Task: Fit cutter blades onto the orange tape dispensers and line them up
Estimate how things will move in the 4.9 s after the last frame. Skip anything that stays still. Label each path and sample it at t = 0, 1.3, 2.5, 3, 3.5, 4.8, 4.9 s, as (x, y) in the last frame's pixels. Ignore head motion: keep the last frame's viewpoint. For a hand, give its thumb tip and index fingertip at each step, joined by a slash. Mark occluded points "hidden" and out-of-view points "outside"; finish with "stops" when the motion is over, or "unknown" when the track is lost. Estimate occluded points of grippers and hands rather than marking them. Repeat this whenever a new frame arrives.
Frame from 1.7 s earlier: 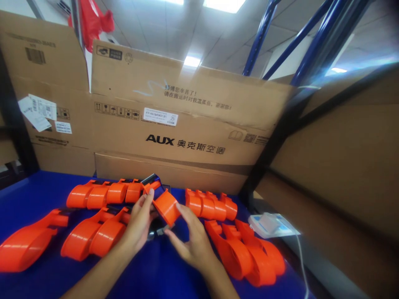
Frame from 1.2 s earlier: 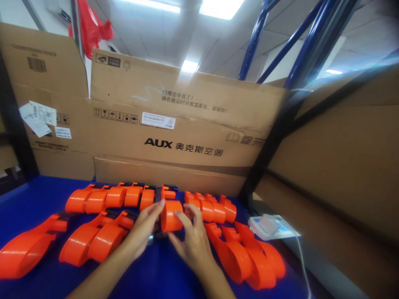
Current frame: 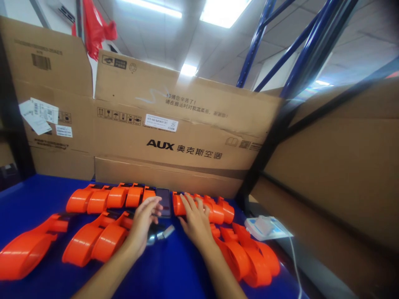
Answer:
orange tape dispenser: (191, 200) (197, 201) (156, 221) (163, 229) (170, 245) stops
silver cutter blade: hidden hidden hidden (182, 213) (194, 207) (182, 204) (180, 203)
left hand: (159, 198)/(160, 198) (159, 199)/(161, 200) (156, 196)/(161, 198) (163, 202)/(163, 210) (171, 210)/(173, 207) stops
right hand: (184, 216)/(181, 195) (201, 215)/(199, 192) (177, 234)/(170, 233) (182, 216)/(181, 217) (197, 208)/(192, 209) (195, 210)/(190, 204) (192, 212)/(187, 206)

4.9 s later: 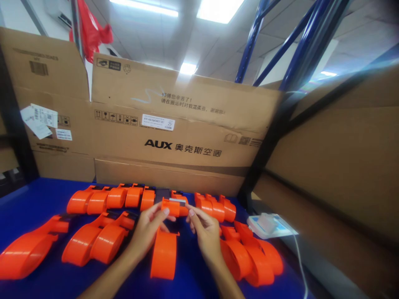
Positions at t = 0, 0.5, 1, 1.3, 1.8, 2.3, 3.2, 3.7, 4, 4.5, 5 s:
orange tape dispenser: (165, 242) (156, 230) (147, 220) (153, 225) (168, 242) (169, 251) (157, 240) stops
silver cutter blade: (178, 202) (160, 191) (151, 186) (156, 189) (170, 200) hidden hidden hidden hidden hidden hidden
black blade cover: hidden hidden hidden hidden (185, 208) (175, 210) (164, 197) stops
left hand: (168, 208)/(172, 204) (158, 199)/(160, 200) (146, 192)/(152, 200) (152, 195)/(155, 199) (170, 208)/(170, 204) (176, 218)/(177, 211) (163, 206)/(163, 206) stops
right hand: (190, 210)/(185, 204) (178, 217)/(175, 203) (169, 232)/(160, 223) (171, 230)/(164, 222) (188, 213)/(187, 203) (183, 219)/(178, 208) (196, 218)/(189, 218) (193, 222)/(185, 219) (191, 226)/(185, 223) (177, 226)/(173, 228) (173, 229)/(176, 226)

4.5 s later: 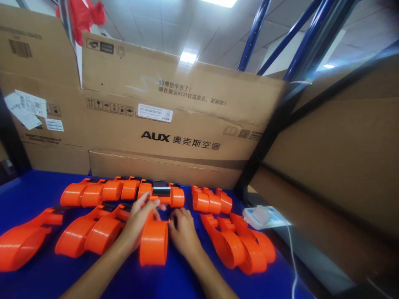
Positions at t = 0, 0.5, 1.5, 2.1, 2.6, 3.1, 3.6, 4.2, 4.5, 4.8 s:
orange tape dispenser: (154, 233) (154, 232) (158, 233) (160, 242) (161, 243) (160, 245) (158, 246) (164, 254) (160, 253) (160, 253)
black blade cover: (161, 190) (162, 191) (162, 194) (167, 201) (167, 202) (169, 204) (168, 201) hidden hidden hidden
blue plastic guard piece: hidden hidden (176, 211) (179, 210) (179, 210) (177, 212) (174, 211) (176, 219) (173, 216) (171, 213)
left hand: (160, 199)/(159, 197) (161, 199)/(160, 198) (165, 203)/(162, 196) (169, 206)/(166, 200) (170, 207)/(168, 201) (170, 209)/(168, 203) (170, 207)/(168, 195) (177, 227)/(180, 203) (176, 220)/(179, 203) (175, 217)/(178, 203)
right hand: (174, 218)/(170, 219) (170, 221)/(173, 217) (173, 209)/(173, 205) (180, 210)/(183, 214) (178, 212)/(182, 220) (177, 213)/(182, 222) (189, 208)/(188, 205) (181, 214)/(180, 206) (179, 213)/(181, 210) (180, 209)/(182, 203)

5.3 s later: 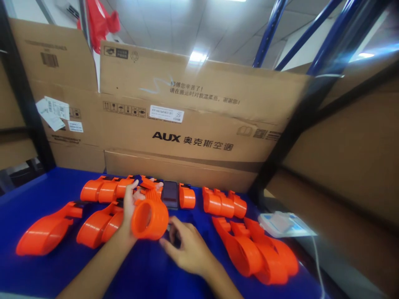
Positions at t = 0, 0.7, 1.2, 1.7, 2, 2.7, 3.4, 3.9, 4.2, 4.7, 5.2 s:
orange tape dispenser: (150, 213) (176, 239) (188, 248) (183, 233) (185, 223) (184, 224) (170, 204) (170, 204) (171, 203) (170, 204) (187, 232)
blue plastic guard piece: (174, 207) (163, 197) (178, 211) (169, 199) (171, 201) (170, 202) hidden hidden hidden hidden hidden
blue plastic plate: hidden hidden (194, 214) (186, 203) (188, 206) (186, 206) (184, 215) (184, 217) (183, 217) (183, 217) (188, 210)
left hand: (141, 180)/(154, 176) (164, 199)/(171, 184) (181, 214)/(183, 198) (172, 201)/(174, 192) (174, 202)/(172, 188) (175, 204)/(171, 187) (175, 206)/(172, 187) (175, 208)/(171, 192) (175, 208)/(169, 194) (175, 208)/(169, 193) (179, 213)/(181, 198)
right hand: (165, 239)/(162, 227) (186, 210)/(187, 210) (198, 203)/(200, 201) (192, 209)/(185, 200) (192, 213)/(190, 200) (189, 213)/(188, 199) (182, 225)/(188, 199) (185, 225)/(191, 204) stops

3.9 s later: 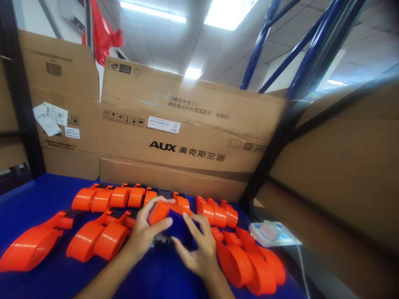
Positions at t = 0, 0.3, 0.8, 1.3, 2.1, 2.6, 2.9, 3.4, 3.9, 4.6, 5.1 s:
orange tape dispenser: (166, 213) (165, 212) (164, 212) (182, 241) (197, 197) (202, 205) (198, 208) stops
orange tape dispenser: (205, 210) (205, 210) (205, 210) (205, 210) (205, 210) (205, 210) (205, 210) (205, 210) (214, 211) (216, 203) (178, 209)
blue plastic plate: (179, 226) (178, 226) (178, 226) (183, 219) (182, 184) hidden hidden hidden hidden hidden hidden
left hand: (171, 217)/(166, 201) (170, 217)/(165, 202) (170, 217)/(165, 202) (174, 222)/(176, 207) (161, 201)/(165, 195) (162, 205)/(167, 203) (163, 206)/(167, 205) (163, 207)/(169, 206) (164, 207)/(169, 207) (164, 207)/(169, 209) (163, 203)/(161, 192)

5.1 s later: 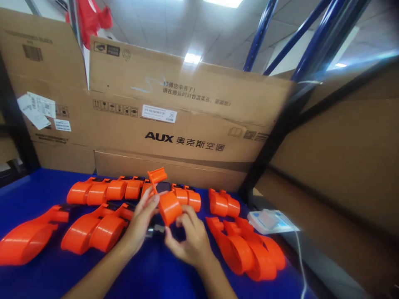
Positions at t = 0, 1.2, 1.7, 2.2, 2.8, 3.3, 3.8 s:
orange tape dispenser: (166, 202) (150, 208) (151, 210) (149, 210) (152, 229) (159, 239) (157, 240)
left hand: (159, 195)/(157, 184) (154, 193)/(153, 189) (155, 194)/(153, 190) (155, 194)/(154, 190) (160, 200)/(161, 199) (166, 202)/(168, 203) (167, 202)/(169, 201)
right hand: (173, 225)/(177, 227) (170, 230)/(167, 225) (169, 230)/(167, 224) (170, 231)/(166, 224) (193, 202)/(194, 196) stops

